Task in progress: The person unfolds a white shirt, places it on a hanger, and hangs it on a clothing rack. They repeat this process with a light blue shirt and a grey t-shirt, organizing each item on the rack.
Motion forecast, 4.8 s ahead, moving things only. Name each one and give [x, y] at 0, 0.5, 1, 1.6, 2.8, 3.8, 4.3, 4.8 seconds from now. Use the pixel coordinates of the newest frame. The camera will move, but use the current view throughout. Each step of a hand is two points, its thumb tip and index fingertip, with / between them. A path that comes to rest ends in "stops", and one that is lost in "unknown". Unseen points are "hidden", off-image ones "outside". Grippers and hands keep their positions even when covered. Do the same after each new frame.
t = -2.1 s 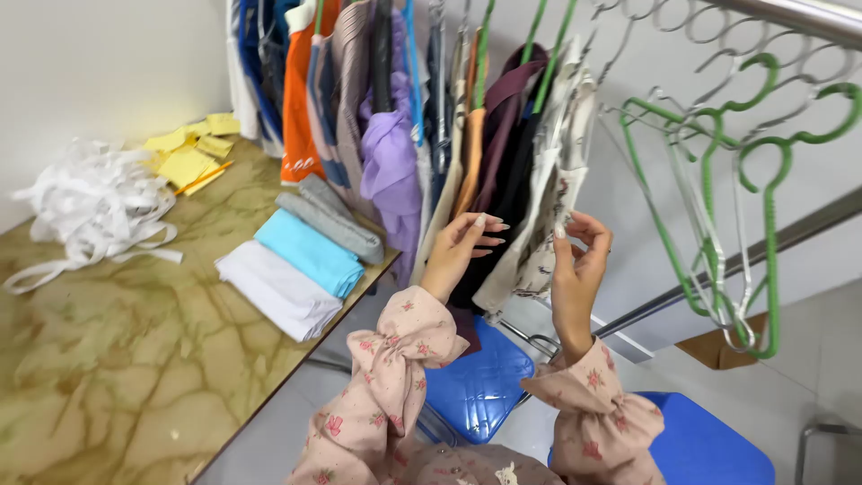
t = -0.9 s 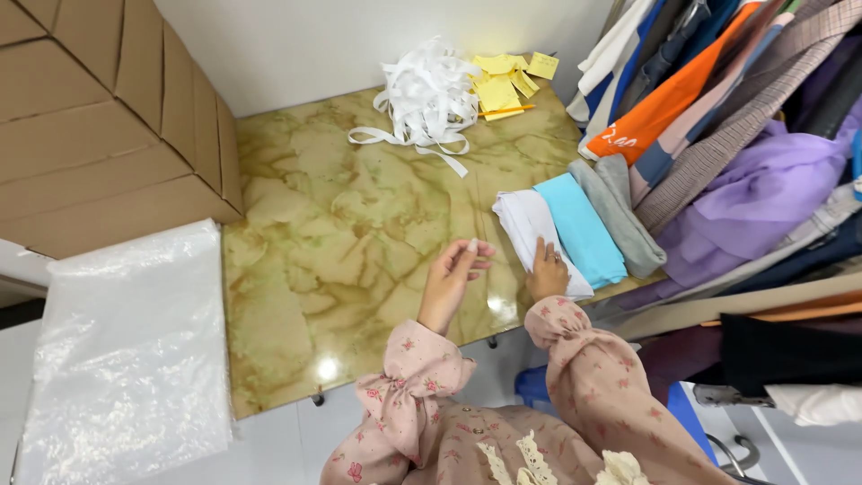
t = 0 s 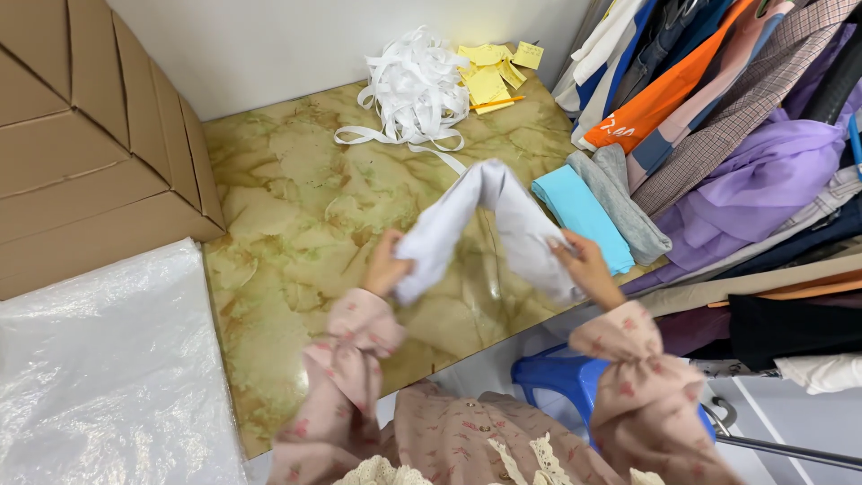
white collared shirt: [488, 202] [441, 241] [443, 247] [423, 244] [428, 232] [420, 229] [425, 234] [450, 265]
left hand: [415, 261]/[409, 239] [362, 257]/[357, 227] [379, 247]/[387, 224] [370, 269]/[369, 227] [397, 275]/[402, 265] [421, 278]/[421, 276] [435, 298]/[426, 281] [481, 278]/[484, 275]
right hand: [549, 243]/[543, 233] [512, 246]/[506, 217] [503, 260]/[497, 231] [482, 272]/[476, 228] [477, 271]/[471, 256] [476, 277]/[471, 273] [476, 297]/[472, 277] [485, 318]/[489, 294]

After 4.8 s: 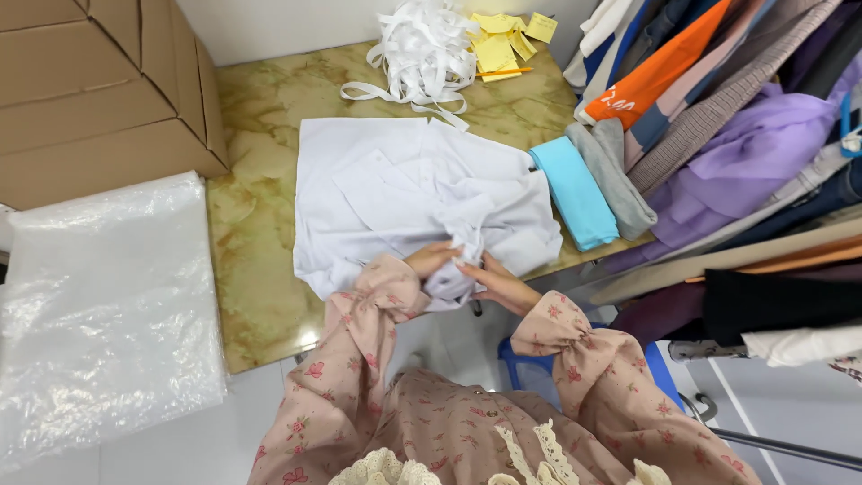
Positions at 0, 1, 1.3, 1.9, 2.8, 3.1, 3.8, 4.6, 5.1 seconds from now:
white collared shirt: [424, 209] [557, 370] [623, 381] [607, 377] [610, 368] [599, 358] [592, 342] [561, 350] [532, 343]
left hand: [463, 236]/[467, 236] [642, 340]/[648, 298] [679, 300]/[673, 289] [560, 311]/[555, 285] [655, 293]/[647, 292] [638, 278]/[625, 277] [622, 268]/[607, 274] [580, 263]/[562, 274] [552, 277]/[534, 283]
right hand: [451, 260]/[464, 246] [696, 308]/[682, 297] [721, 348]/[731, 307] [719, 329]/[717, 316] outside outside outside [719, 325]/[714, 325] [777, 299]/[745, 296]

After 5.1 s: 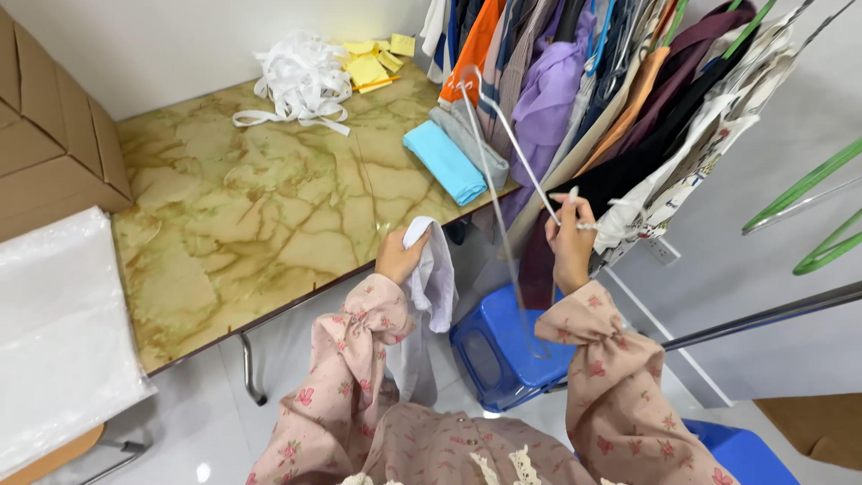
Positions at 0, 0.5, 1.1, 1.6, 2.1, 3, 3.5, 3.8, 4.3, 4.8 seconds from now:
white collared shirt: [428, 294] [443, 299] [449, 278] [430, 276] [430, 266] [427, 288] [419, 296] [407, 300] [385, 297] [400, 286]
silver wire hanger: [519, 189] [476, 226] [464, 248] [469, 272] [440, 236] [450, 239] [439, 235] [418, 251] [356, 228] [378, 226]
left hand: [429, 232]/[421, 243] [451, 241]/[445, 254] [397, 238]/[391, 238] [407, 224]/[408, 220] [331, 244]/[327, 238] [416, 233]/[390, 196] [402, 268]/[385, 270] [385, 282]/[368, 287] [339, 258]/[325, 262] [336, 262]/[316, 278]
right hand: [571, 195]/[556, 202] [521, 219]/[500, 242] [500, 217]/[507, 244] [488, 243]/[488, 242] [482, 218]/[491, 233] [457, 235]/[476, 238] [477, 245]/[489, 212] [468, 241]/[476, 248] [457, 254]/[458, 260] [481, 264]/[491, 237]

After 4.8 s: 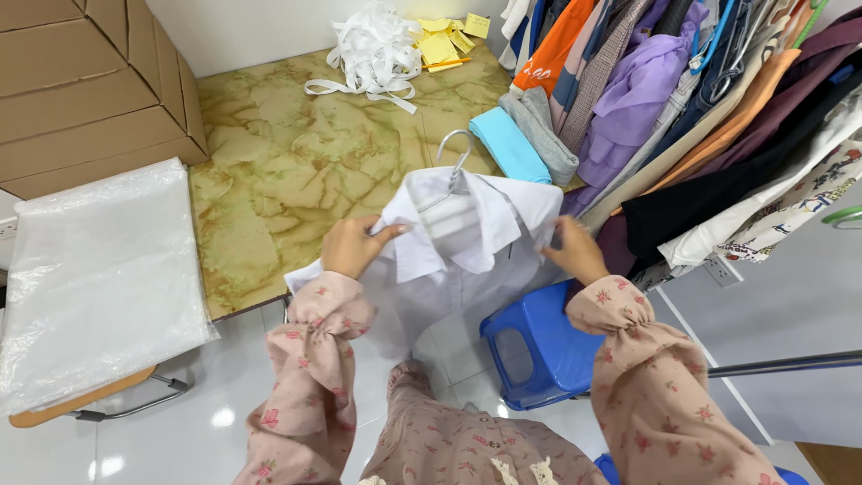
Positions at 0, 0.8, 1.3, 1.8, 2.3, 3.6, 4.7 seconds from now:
white collared shirt: [458, 263] [456, 272] [451, 280] [520, 281] [617, 323] [732, 412] [785, 373]
silver wire hanger: [451, 199] [420, 217] [443, 213] [550, 211] [678, 259] [832, 342] outside
left hand: [403, 230]/[381, 244] [371, 239]/[345, 255] [390, 234]/[368, 246] [383, 217]/[383, 210] [484, 217]/[480, 216] [771, 215]/[767, 202] [744, 182]/[744, 159]
right hand: [539, 252]/[552, 226] [601, 186]/[598, 187] [557, 238]/[566, 208] [608, 238]/[610, 234] [752, 306]/[758, 329] outside outside

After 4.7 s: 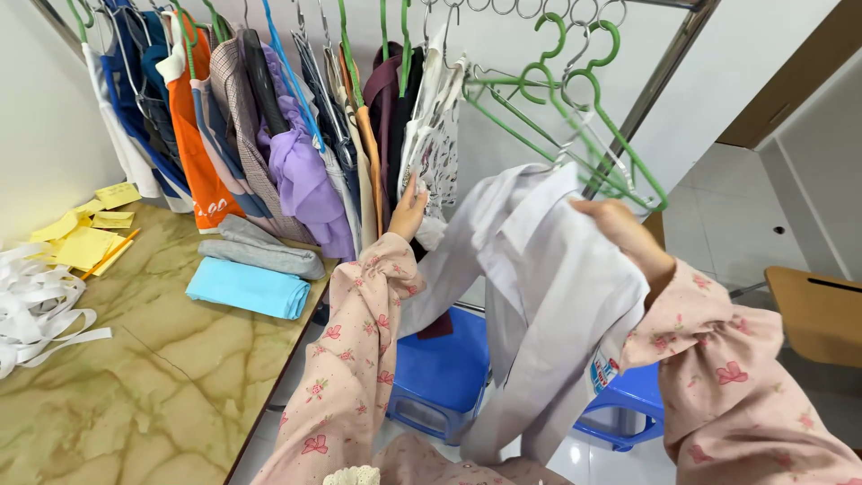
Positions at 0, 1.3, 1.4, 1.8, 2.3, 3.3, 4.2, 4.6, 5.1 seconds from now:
white collared shirt: [539, 296] [486, 159] [480, 165] [475, 173] [477, 164] [439, 285] stops
silver wire hanger: [559, 168] [493, 30] [491, 21] [486, 51] [486, 51] hidden hidden hidden hidden
light blue shirt: [248, 288] [248, 288] [248, 288] [248, 288] [248, 288] [248, 288] [238, 289] [146, 362] [210, 376]
left hand: [425, 189]/[414, 171] [471, 177]/[456, 169] [470, 181]/[453, 177] [452, 174]/[445, 184] [449, 172]/[443, 194] [225, 367]/[248, 367] outside [126, 371]/[137, 373] [151, 416]/[144, 442]
right hand: [555, 208]/[564, 220] [489, 120]/[494, 116] [483, 111]/[488, 106] [471, 130]/[485, 125] [462, 154]/[480, 147] [316, 317]/[319, 310] [270, 273]/[275, 260] [193, 330]/[187, 303] [274, 318]/[271, 317]

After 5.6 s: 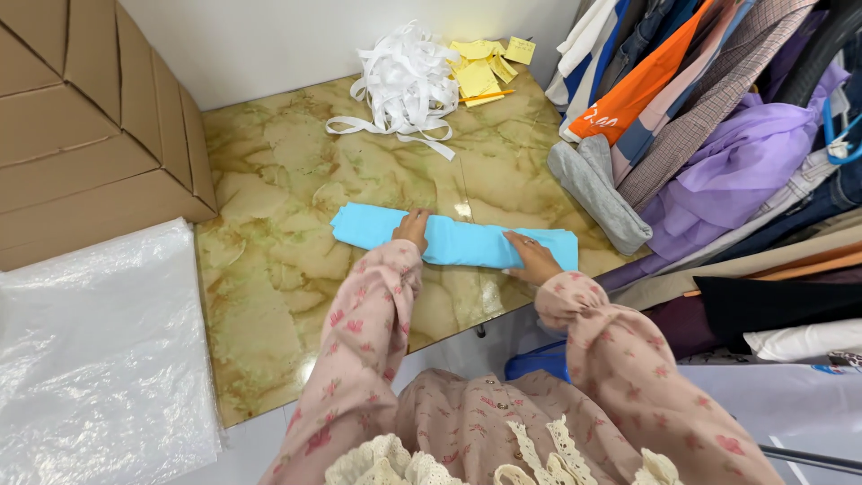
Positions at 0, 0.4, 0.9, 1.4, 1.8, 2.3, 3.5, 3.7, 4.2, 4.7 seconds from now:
light blue shirt: [458, 241] [459, 248] [442, 240] [447, 241] [451, 235] [452, 225] [452, 246] [455, 247] [456, 239] [457, 249]
left hand: [418, 238]/[433, 213] [418, 242]/[431, 209] [423, 276]/[405, 265] [404, 265]/[411, 235] [427, 261]/[421, 249] [423, 262]/[428, 242] [438, 289]/[430, 287] [441, 310]/[433, 284] [440, 301]/[425, 292] [468, 295]/[463, 272]
right hand: [507, 271]/[502, 232] [513, 272]/[510, 234] [497, 281]/[504, 265] [494, 272]/[492, 248] [495, 267]/[495, 244] [491, 270]/[496, 248] [492, 292]/[492, 277] [489, 311]/[490, 283] [485, 300]/[494, 289] [472, 299]/[472, 295]

